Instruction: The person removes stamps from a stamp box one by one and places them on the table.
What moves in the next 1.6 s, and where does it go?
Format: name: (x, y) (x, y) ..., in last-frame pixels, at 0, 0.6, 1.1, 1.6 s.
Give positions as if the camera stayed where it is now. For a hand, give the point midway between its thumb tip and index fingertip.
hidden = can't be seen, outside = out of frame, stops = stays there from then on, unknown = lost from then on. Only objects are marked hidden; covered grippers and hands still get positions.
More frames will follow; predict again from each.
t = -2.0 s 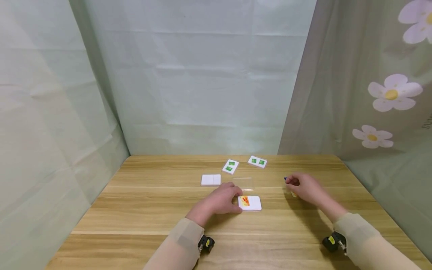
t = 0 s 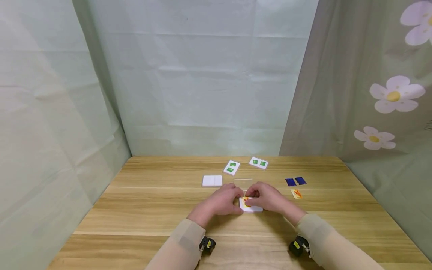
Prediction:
yellow and red stamp: hidden (248, 200) (250, 198) (261, 196)

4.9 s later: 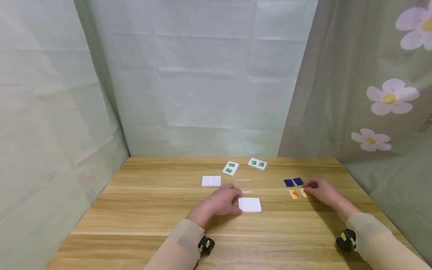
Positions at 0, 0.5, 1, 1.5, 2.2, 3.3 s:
right hand: (298, 189) (299, 188) (297, 185) (282, 184) (259, 183) (241, 184)

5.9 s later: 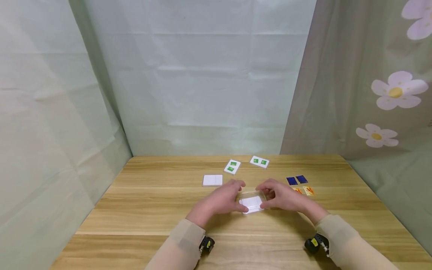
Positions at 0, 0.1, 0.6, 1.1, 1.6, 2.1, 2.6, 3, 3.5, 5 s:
white stamp box base: hidden (252, 204) (251, 205) (252, 205) (251, 206) (251, 205) (250, 205) (250, 204) (250, 203) (247, 193)
clear plastic box lid: hidden (252, 202) (252, 203) (252, 204) (251, 205) (251, 204) (250, 204) (250, 203) (250, 203) (247, 192)

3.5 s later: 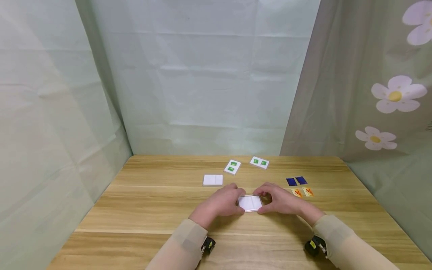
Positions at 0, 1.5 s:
white stamp box base: (250, 203) (247, 193)
clear plastic box lid: (250, 202) (247, 192)
left hand: (237, 205) (233, 195)
right hand: (248, 204) (245, 195)

